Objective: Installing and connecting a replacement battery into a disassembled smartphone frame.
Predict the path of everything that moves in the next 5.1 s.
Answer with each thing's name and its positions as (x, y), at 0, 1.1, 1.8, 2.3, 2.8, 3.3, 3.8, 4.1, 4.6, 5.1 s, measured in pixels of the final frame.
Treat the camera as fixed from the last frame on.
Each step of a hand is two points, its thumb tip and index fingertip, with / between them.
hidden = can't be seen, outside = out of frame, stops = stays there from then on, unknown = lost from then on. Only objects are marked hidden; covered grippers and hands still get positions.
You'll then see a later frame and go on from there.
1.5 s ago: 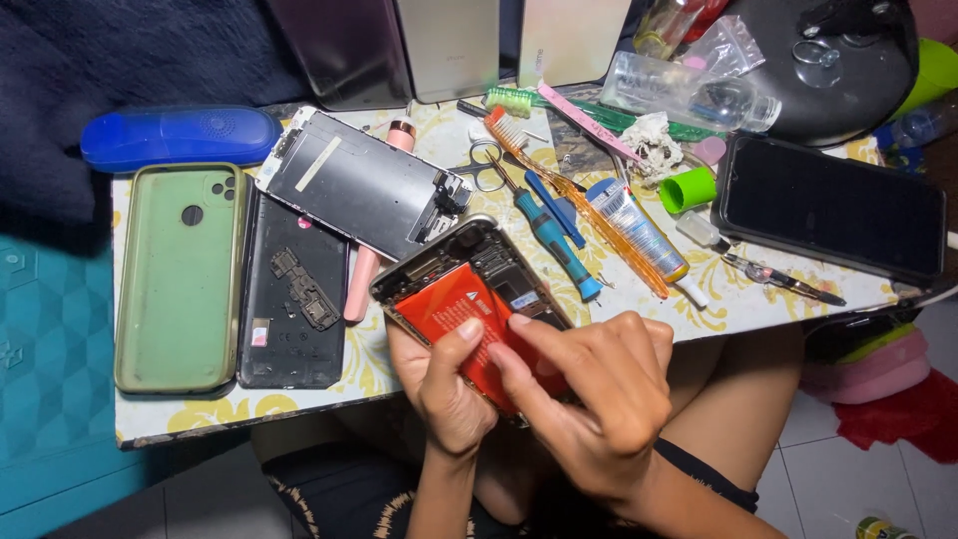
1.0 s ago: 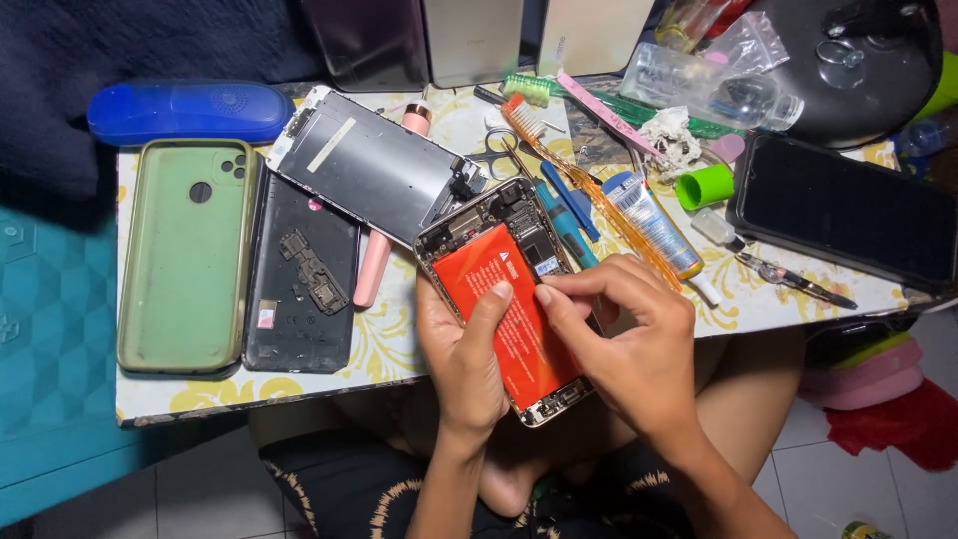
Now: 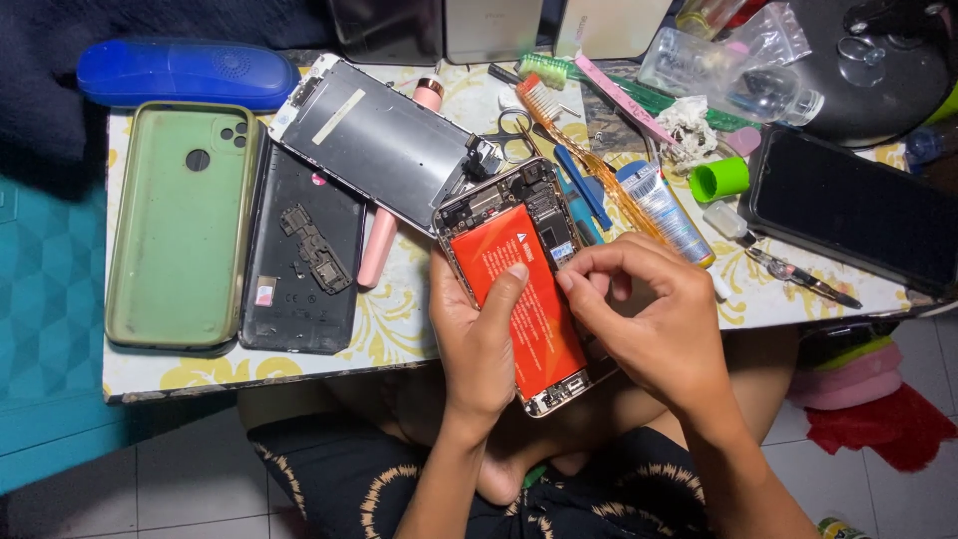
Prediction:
red and white phone battery: (518, 301) (515, 303) (514, 304) (515, 304) (513, 302) (510, 299) (510, 296) (519, 295) (547, 283) (542, 253)
left hand: (516, 264)/(486, 225) (510, 265)/(478, 216) (509, 265)/(480, 217) (510, 266)/(482, 221) (511, 264)/(480, 219) (508, 259)/(481, 217) (511, 256)/(477, 214) (452, 235)/(456, 187) (476, 239)/(430, 189) (476, 214)/(453, 153)
right hand: (573, 277)/(567, 284) (562, 260)/(565, 260) (577, 250)/(569, 253) (577, 253)/(572, 258) (564, 257)/(570, 259) (563, 243)/(562, 253) (549, 261)/(557, 253) (584, 236)/(587, 240) (644, 190)/(646, 200) (626, 180)/(625, 189)

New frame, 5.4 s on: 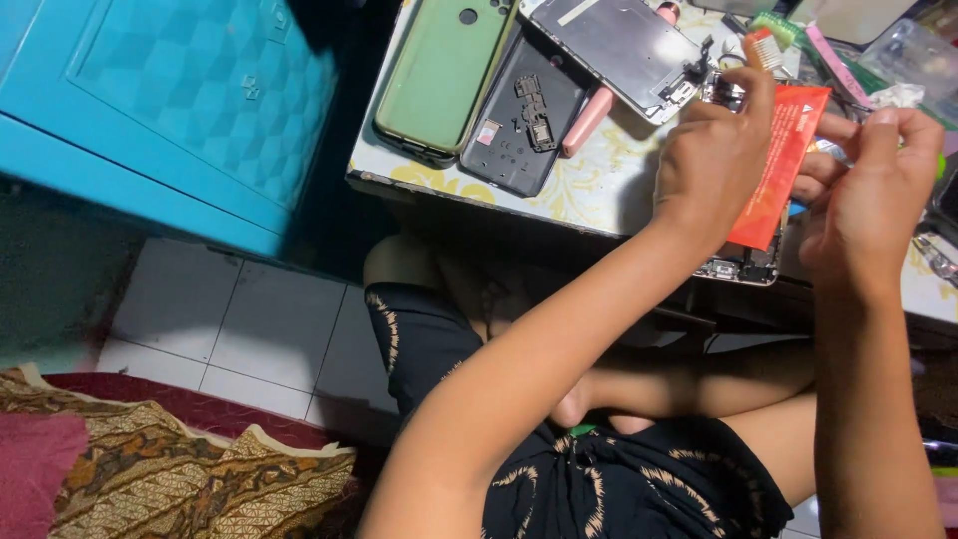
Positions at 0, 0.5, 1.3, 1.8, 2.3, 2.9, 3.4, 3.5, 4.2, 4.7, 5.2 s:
open gold smartphone frame: (744, 183) (744, 183) (744, 183) (744, 183) (744, 183) (744, 183) (783, 212) (792, 215) (818, 214) (819, 191) (816, 188)
red and white phone battery: (778, 168) (783, 150) (771, 104) (768, 118) (782, 109) (763, 110) (746, 102) (742, 104) (721, 109) stops
left hand: (754, 108)/(740, 43) (776, 112)/(767, 93) (811, 118)/(759, 51) (787, 90)/(772, 60) (793, 89)/(772, 51) (774, 87)/(753, 53) (777, 84)/(750, 50) (770, 85)/(752, 48) (740, 92)/(720, 58) (738, 91)/(731, 59) (743, 89)/(734, 57)
right hand: (885, 111)/(875, 125) (898, 91)/(903, 101) (885, 54)/(877, 52) (873, 51)/(862, 34) (871, 58)/(861, 48) (840, 315)/(815, 316) (794, 300)/(759, 318) (811, 301)/(780, 322) (857, 320)/(830, 361) (859, 312)/(826, 346) (854, 309)/(813, 316)

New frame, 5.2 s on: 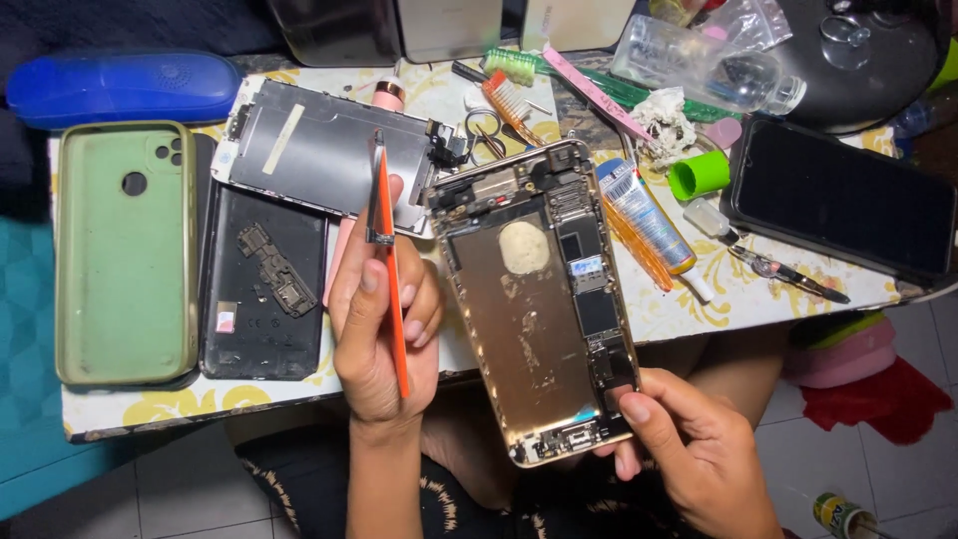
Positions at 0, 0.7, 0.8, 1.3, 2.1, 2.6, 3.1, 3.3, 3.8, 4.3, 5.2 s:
open gold smartphone frame: (534, 302) (530, 289) (528, 287) (529, 279) (522, 266) (518, 274) (521, 265) (518, 262) (513, 262) (489, 226) (468, 249)
red and white phone battery: (389, 264) (407, 276) (413, 279) (418, 279) (512, 305) (507, 301) (507, 299) (507, 296) (498, 272) (475, 238) (498, 261)
left hand: (379, 264)/(391, 184) (404, 292)/(396, 193) (410, 294)/(401, 195) (420, 295)/(407, 198) (503, 331)/(506, 340) (512, 326)/(456, 280) (518, 315)/(463, 269) (521, 310)/(485, 289) (538, 313)/(480, 297) (460, 265)/(471, 222) (441, 271)/(476, 245)
right hand: (630, 399)/(604, 407) (620, 384)/(593, 395) (619, 383)/(596, 399) (617, 379)/(598, 406) (598, 371)/(574, 370) (592, 367)/(564, 362) (596, 361)/(569, 363) (595, 361)/(570, 360) (590, 356)/(562, 345) (595, 310)/(593, 291) (511, 249)/(580, 163)

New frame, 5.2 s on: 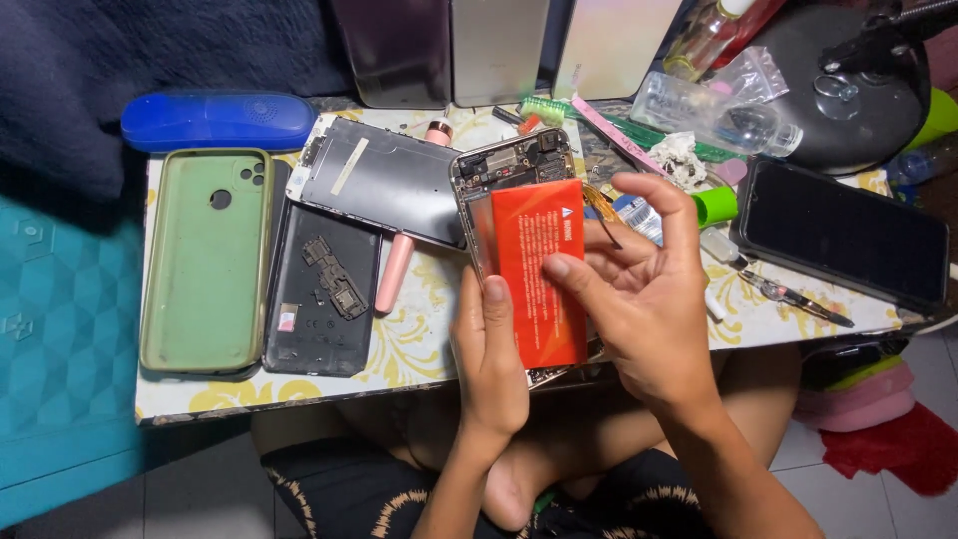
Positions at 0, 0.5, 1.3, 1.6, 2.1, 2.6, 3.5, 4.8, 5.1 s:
open gold smartphone frame: (524, 258) (530, 263) (528, 264) (533, 267) (499, 258) (533, 268) (551, 289) (563, 277) (562, 280)
red and white phone battery: (540, 274) (671, 248) (619, 267) (583, 297) (547, 288) (640, 245) (563, 291) (548, 286) (547, 284)
left hand: (493, 280)/(520, 261) (487, 278)/(508, 244) (486, 280)/(518, 269) (517, 281)/(515, 243) (488, 275)/(476, 230) (442, 296)/(488, 239) (442, 295)/(518, 246) (527, 299)/(547, 266) (529, 296)/(544, 257)
right hand: (554, 263)/(612, 193) (663, 329)/(650, 352) (649, 336)/(652, 341) (635, 337)/(648, 325) (614, 335)/(625, 306) (718, 187)/(700, 156) (583, 209)/(534, 177) (638, 124)/(658, 122) (585, 197)/(564, 174)

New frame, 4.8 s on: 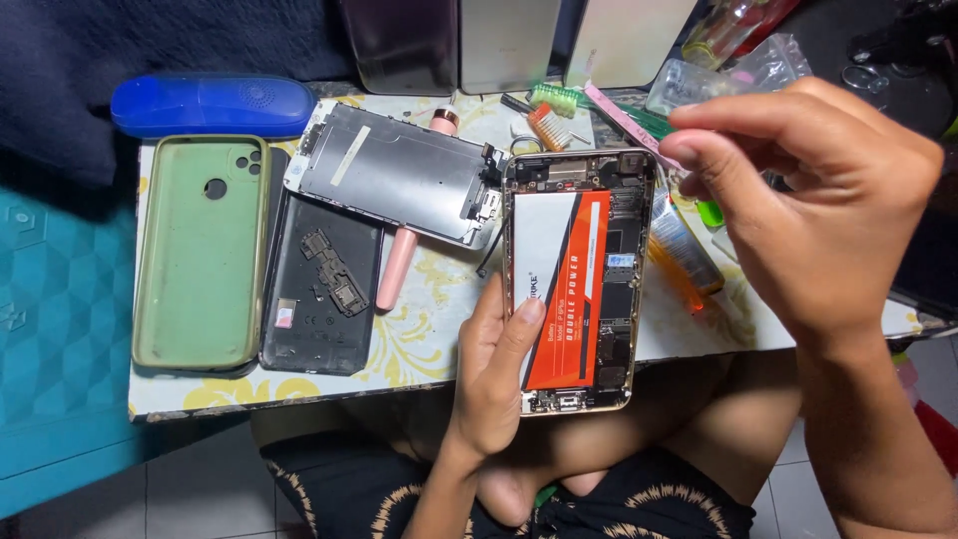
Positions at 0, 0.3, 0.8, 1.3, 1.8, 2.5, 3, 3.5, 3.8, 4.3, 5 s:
open gold smartphone frame: (575, 280) (573, 282) (570, 301) (569, 308) (571, 301) (571, 296) (566, 290) (556, 273) (554, 274) (551, 273) (579, 288)
red and white phone battery: (558, 289) (558, 288) (558, 306) (553, 314) (557, 310) (566, 301) (566, 305) (691, 379) (644, 331) (642, 330) (603, 289)
left hand: (536, 303)/(558, 267) (538, 300)/(554, 258) (533, 314)/(550, 259) (525, 318)/(546, 264) (535, 315)/(553, 265) (503, 312)/(558, 283) (503, 299)/(523, 335) (528, 289)/(541, 289) (532, 301)/(537, 262) (528, 304)/(531, 259) (524, 289)/(548, 250)
right hand: (662, 117)/(684, 115) (602, 196)/(581, 171) (545, 258)/(519, 205) (536, 267)/(524, 208) (550, 258)/(521, 208) (597, 208)/(587, 211) (537, 259)/(591, 224) (814, 395)/(798, 392) (761, 349)/(742, 333) (746, 349)/(741, 330) (636, 260)/(588, 192)

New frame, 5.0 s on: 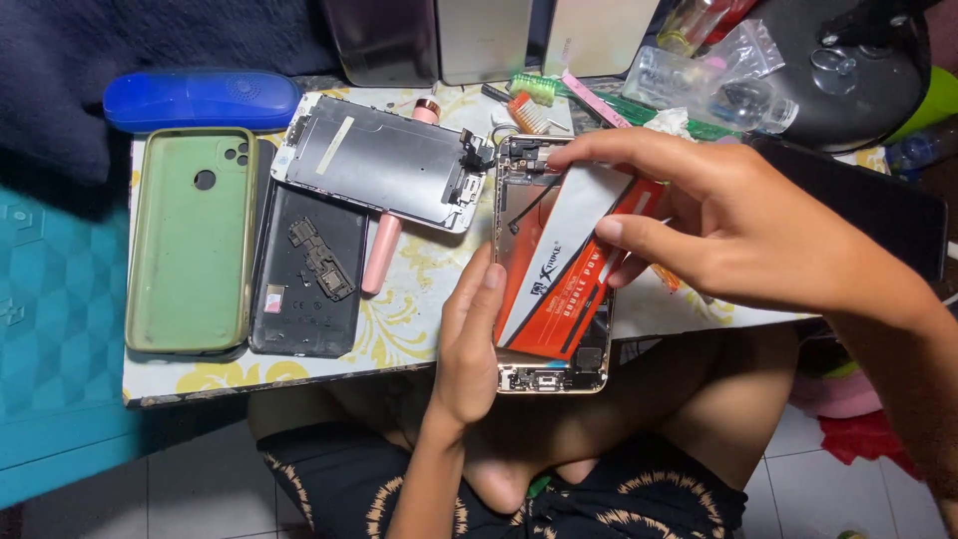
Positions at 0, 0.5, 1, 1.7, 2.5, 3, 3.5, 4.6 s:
red and white phone battery: (572, 260) (576, 269) (557, 280) (550, 275) (556, 259) (548, 256) (536, 268) (539, 278)
left hand: (499, 265)/(525, 230) (497, 267)/(526, 234) (484, 271)/(523, 236) (486, 268)/(513, 218) (496, 263)/(528, 240) (503, 267)/(528, 240) (489, 253)/(522, 239) (481, 280)/(524, 235)
right hand: (601, 231)/(555, 168) (560, 201)/(564, 194) (567, 205)/(530, 212) (532, 221)/(528, 223) (534, 228)/(515, 216) (597, 199)/(527, 230) (526, 228)/(504, 210) (520, 210)/(509, 204)

